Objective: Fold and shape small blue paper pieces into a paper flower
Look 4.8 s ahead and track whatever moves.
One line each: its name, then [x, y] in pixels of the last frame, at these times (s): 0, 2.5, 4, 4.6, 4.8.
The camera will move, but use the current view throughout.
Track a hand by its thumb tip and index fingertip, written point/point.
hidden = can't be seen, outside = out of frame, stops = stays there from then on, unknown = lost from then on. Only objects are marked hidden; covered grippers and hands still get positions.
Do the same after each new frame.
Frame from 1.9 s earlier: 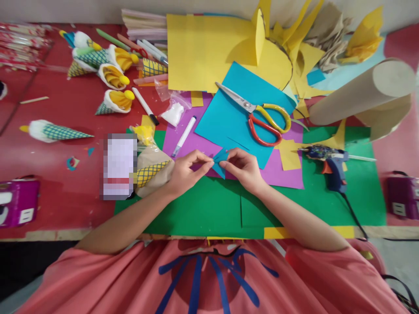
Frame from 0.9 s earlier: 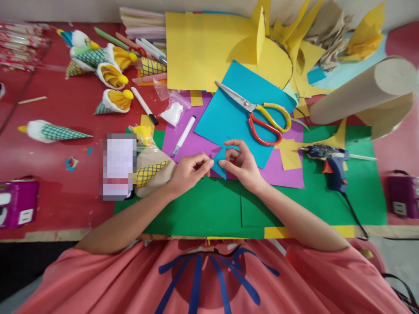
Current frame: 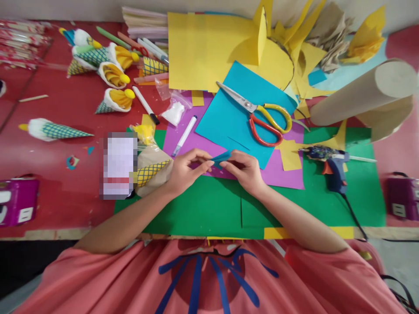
left hand: [213, 162]/[211, 159] [183, 213]/[183, 207] [218, 161]/[213, 167] [215, 158]/[217, 158] [217, 162]/[213, 159]
right hand: [219, 164]/[222, 167] [223, 163]/[224, 157] [222, 163]/[231, 169] stops

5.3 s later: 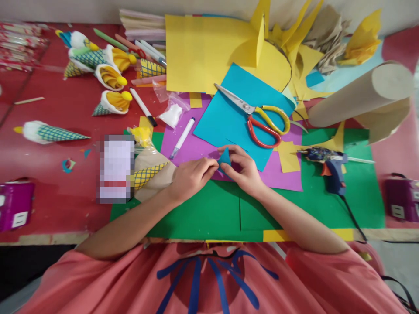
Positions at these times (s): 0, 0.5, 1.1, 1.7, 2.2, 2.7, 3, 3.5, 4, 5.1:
left hand: [216, 169]/[216, 167] [213, 164]/[211, 166] [207, 158]/[200, 157] [212, 166]/[214, 161] [210, 162]/[211, 159] [210, 160]/[211, 157] [209, 160]/[210, 157] [212, 164]/[212, 164] [216, 168]/[211, 164] [215, 164]/[204, 173]
right hand: [221, 164]/[231, 172] [220, 164]/[223, 169] [227, 156]/[222, 161] [228, 155]/[223, 164] [226, 168]/[223, 149] [225, 171]/[223, 148] [223, 173]/[222, 148] [221, 170]/[223, 147] [219, 168]/[227, 145] [216, 166]/[226, 172]

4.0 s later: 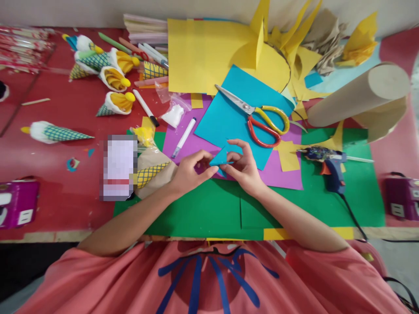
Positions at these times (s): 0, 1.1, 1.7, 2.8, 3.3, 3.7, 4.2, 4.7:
left hand: [217, 167]/[213, 163] [216, 163]/[205, 171] [215, 163]/[206, 169] [216, 159]/[209, 166] [216, 166]/[217, 155] [212, 159]/[212, 152] [214, 163]/[214, 159] [213, 162]/[212, 157]
right hand: [220, 166]/[228, 144] [217, 164]/[226, 170] [217, 165]/[225, 171] [224, 160]/[224, 164] [225, 155]/[224, 150] [226, 165]/[221, 148] [221, 164]/[221, 156] [220, 165]/[228, 155]

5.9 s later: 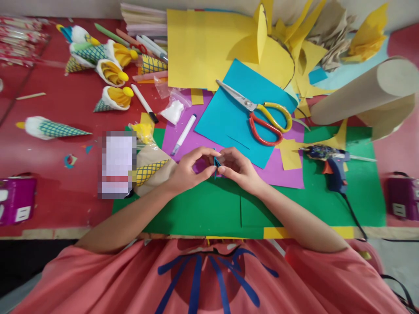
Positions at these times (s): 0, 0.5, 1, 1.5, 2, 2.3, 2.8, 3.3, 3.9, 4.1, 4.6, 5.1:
left hand: [214, 166]/[219, 157] [212, 163]/[219, 154] [216, 167]/[213, 166] [215, 167]/[214, 166] [216, 170]/[216, 167] [214, 167]/[214, 165] [213, 164]/[211, 163] [214, 166]/[215, 164] [215, 169]/[216, 168] stops
right hand: [218, 170]/[218, 159] [223, 165]/[219, 162] [216, 169]/[220, 169] [216, 172]/[218, 168] [217, 173]/[218, 166] [217, 174]/[219, 160] [218, 174]/[219, 163] [223, 170]/[221, 170] [221, 171]/[220, 171] stops

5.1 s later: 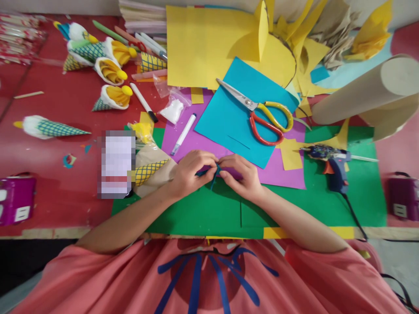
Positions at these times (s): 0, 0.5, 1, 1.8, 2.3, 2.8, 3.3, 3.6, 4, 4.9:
small blue folded paper piece: [215, 173] [217, 172] [218, 168] [223, 170] [221, 166] [220, 164] [220, 159] [219, 159] [224, 159] [221, 156]
left hand: [216, 168]/[216, 168] [216, 170]/[213, 159] [219, 170]/[220, 161] [218, 165]/[217, 163] [215, 163]/[215, 160] [216, 164]/[217, 167] [217, 163]/[212, 160] [213, 162]/[212, 158] [214, 161]/[216, 159] [212, 163]/[218, 153]
right hand: [220, 173]/[217, 171] [221, 170]/[220, 169] [224, 165]/[223, 166] [226, 161]/[225, 164] [223, 164]/[223, 162] [221, 166]/[220, 165] [220, 164]/[218, 155] [220, 164]/[218, 158] [220, 168]/[224, 147] [220, 167]/[224, 163]

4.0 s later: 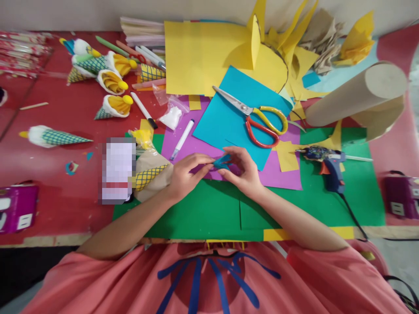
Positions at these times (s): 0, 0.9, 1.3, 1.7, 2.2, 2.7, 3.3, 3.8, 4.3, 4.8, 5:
left hand: [212, 165]/[214, 162] [210, 167]/[215, 157] [212, 167]/[220, 154] [211, 166]/[215, 152] [214, 166]/[211, 156] [215, 168]/[212, 149] [213, 166]/[211, 152] [216, 170]/[215, 169] [213, 167]/[216, 162] [210, 168]/[217, 165] [211, 172]/[220, 167]
right hand: [218, 171]/[222, 151] [218, 170]/[222, 166] [219, 171]/[216, 164] [217, 174]/[215, 168] [224, 171]/[226, 150] [220, 167]/[222, 158] [219, 167]/[220, 165] [225, 164]/[224, 156] [219, 169]/[221, 163] stops

